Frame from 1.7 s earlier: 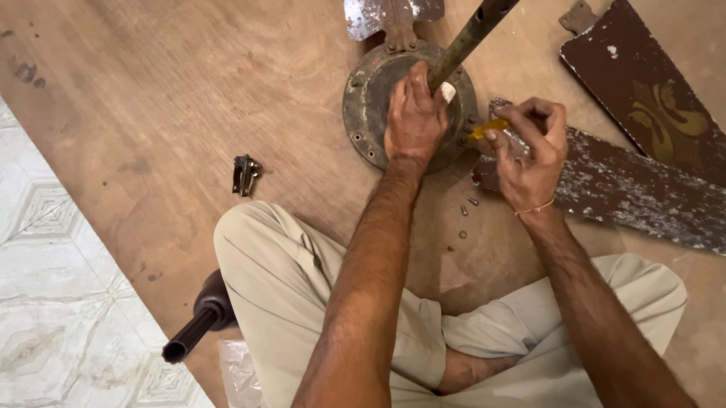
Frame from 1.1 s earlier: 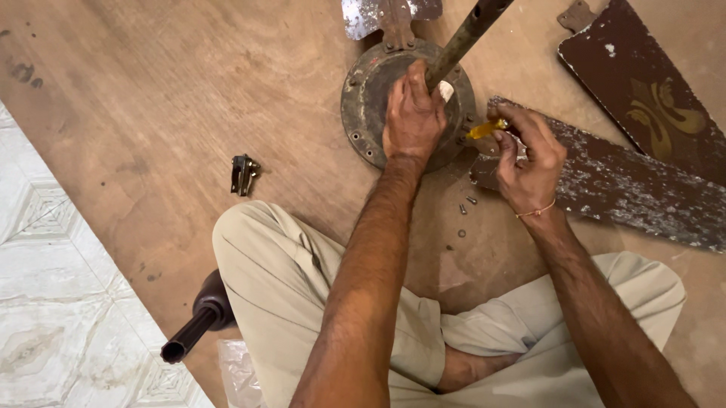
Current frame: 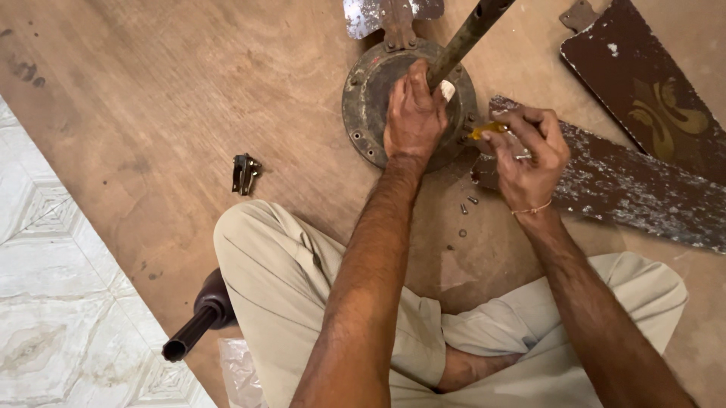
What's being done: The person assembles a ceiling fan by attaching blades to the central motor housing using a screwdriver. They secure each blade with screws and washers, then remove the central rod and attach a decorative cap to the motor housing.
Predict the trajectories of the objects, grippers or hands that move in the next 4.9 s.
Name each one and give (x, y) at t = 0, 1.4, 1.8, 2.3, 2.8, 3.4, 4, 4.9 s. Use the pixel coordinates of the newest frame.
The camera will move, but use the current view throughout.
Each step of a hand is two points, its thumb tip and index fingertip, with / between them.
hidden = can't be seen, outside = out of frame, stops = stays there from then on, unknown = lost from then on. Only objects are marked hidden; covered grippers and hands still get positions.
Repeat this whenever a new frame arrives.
yellow screwdriver: (484, 131) (483, 131) (486, 128) (485, 129) (479, 173) (441, 191) (435, 189) (435, 189)
right hand: (485, 125)/(497, 109) (492, 135)/(498, 119) (499, 126)/(502, 107) (502, 127)/(495, 106) (487, 146)/(494, 133) (449, 168)/(459, 162) (470, 141)/(468, 136) (477, 145)/(465, 127)

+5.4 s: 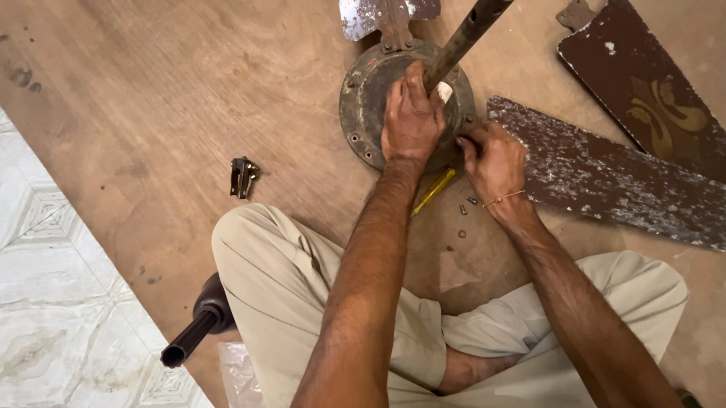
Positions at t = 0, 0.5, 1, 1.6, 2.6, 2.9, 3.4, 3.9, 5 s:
small metal screw: (459, 139) (460, 139) (458, 140) (459, 140) (458, 139) (458, 137) (460, 138) (458, 137) (468, 153)
right hand: (463, 140)/(463, 132) (468, 138)/(468, 125) (472, 146)/(458, 132) (464, 143)/(464, 130) (465, 144)/(465, 129) (461, 139)/(462, 128) (472, 146)/(462, 125) (475, 141)/(460, 127) (481, 151)/(470, 145)

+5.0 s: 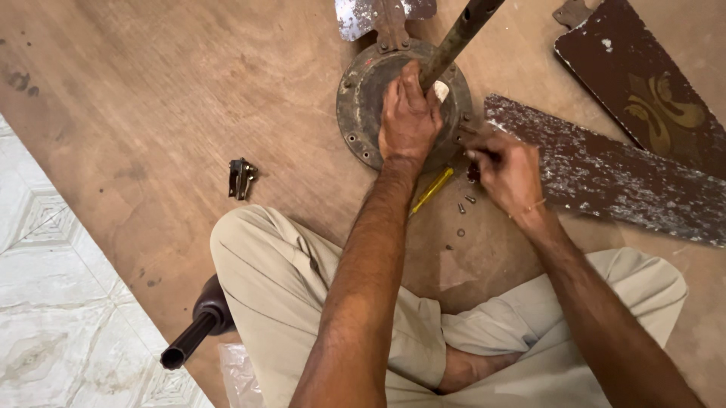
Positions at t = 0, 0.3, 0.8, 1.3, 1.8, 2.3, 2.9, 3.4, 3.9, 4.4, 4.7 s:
small metal screw: (467, 153) (456, 188) (453, 189) stops
left hand: (429, 92)/(414, 63) (429, 90)/(414, 63) (428, 92)/(411, 66) (430, 93)/(414, 64) (439, 104)/(424, 71) (439, 103)/(428, 70) (440, 102)/(429, 70) (441, 102)/(433, 74) stops
right hand: (481, 151)/(469, 145) (466, 192)/(460, 187) (448, 203)/(449, 198) (467, 120)/(471, 108) (471, 122)/(473, 115) (467, 120)/(471, 113) (466, 122)/(474, 114) (479, 131)/(467, 116) (469, 122)/(472, 116) (475, 126)/(477, 116) (467, 124)/(472, 118)

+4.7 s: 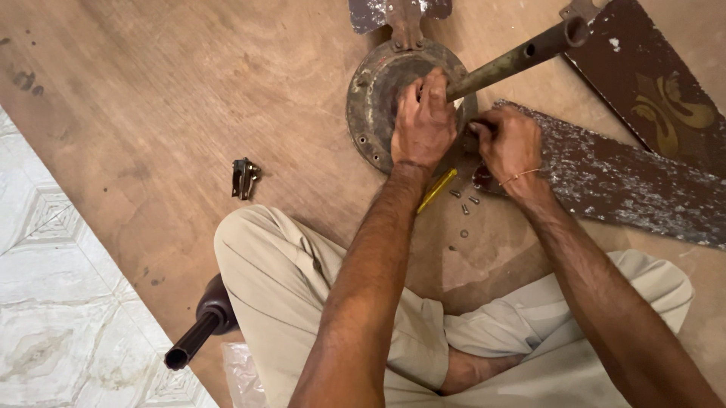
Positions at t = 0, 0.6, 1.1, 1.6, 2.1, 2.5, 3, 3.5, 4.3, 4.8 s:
small metal screw: (472, 122) (469, 121) (473, 123) (472, 122) (471, 122) (469, 121) (475, 122) (465, 154) (451, 183) (444, 198)
right hand: (474, 125)/(478, 119) (472, 122)/(479, 116) (482, 130)/(480, 110) (482, 130)/(474, 117) (475, 125)/(477, 118) (480, 123)/(477, 112) (487, 127)/(485, 119) (473, 151)/(466, 144) (453, 205)/(450, 198) (477, 171)/(475, 161)

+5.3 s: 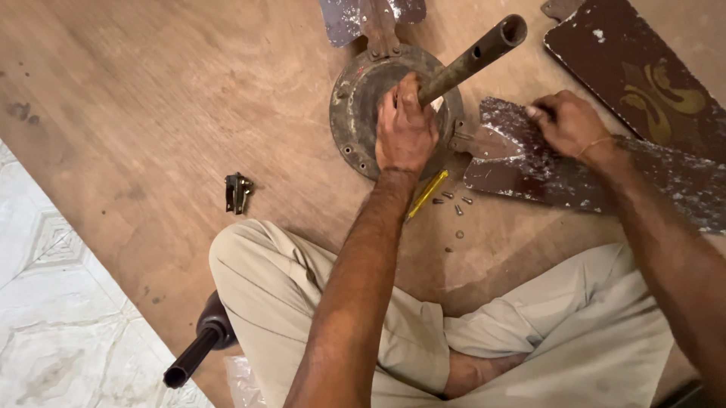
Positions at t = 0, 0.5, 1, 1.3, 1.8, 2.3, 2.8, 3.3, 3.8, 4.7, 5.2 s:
round fan motor housing with rod: (396, 113) (401, 112) (398, 114) (409, 118) (400, 128) stops
brown fan blade with gold emblem: (617, 170) (620, 171) (623, 166) (636, 167) (680, 179) outside outside outside (673, 127) (669, 126) (666, 123)
brown paint-speckled fan blade: (372, 16) (370, 6) outside outside outside stops
left hand: (426, 106)/(413, 76) (425, 100)/(407, 68) (428, 88)/(400, 61) (440, 95)/(401, 63) (515, 143)/(509, 140) (562, 92)/(554, 82) (656, 43)/(673, 30) (589, 80)/(592, 75) (552, 65)/(550, 62) (553, 65)/(539, 56) (552, 62)/(542, 56)
right hand: (530, 112)/(537, 109) (535, 107)/(540, 110) (545, 82)/(552, 96) (557, 79)/(557, 86) (596, 63)/(590, 68) (702, 121)/outside outside (659, 151)/(662, 112) (621, 163)/(673, 93) (609, 159)/(659, 98) (617, 162)/(659, 102)

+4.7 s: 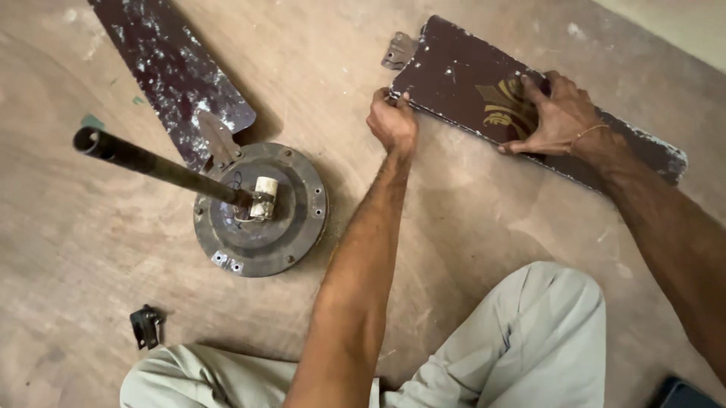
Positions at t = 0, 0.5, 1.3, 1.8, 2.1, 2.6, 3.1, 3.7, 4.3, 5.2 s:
round fan motor housing with rod: (261, 210) (261, 210) (261, 210) (262, 217) (266, 217) (266, 214) (247, 222) (242, 224) (254, 213) (259, 210)
brown fan blade with gold emblem: (533, 111) (529, 110) (502, 162) stops
brown paint-speckled fan blade: (168, 66) (168, 66) (168, 66) (171, 79) (183, 74) (290, 32) (390, 36) (453, 87) (478, 108) (482, 103)
left hand: (405, 94)/(391, 90) (407, 90)/(398, 87) (188, 177)/(169, 188) (227, 177)/(232, 181) (234, 187)/(240, 184) (247, 178)/(251, 194) (239, 176)/(247, 188) (238, 175)/(233, 185) (250, 176)/(246, 178) (259, 180)/(255, 179)
right hand: (507, 157)/(530, 80) (511, 158)/(529, 85) (413, 152)/(413, 122) (307, 160)/(316, 151) (315, 169)/(323, 171) (322, 201)/(330, 205) (387, 89)/(392, 93) (417, 157)/(413, 151) (425, 172)/(423, 163) (434, 168)/(428, 157)

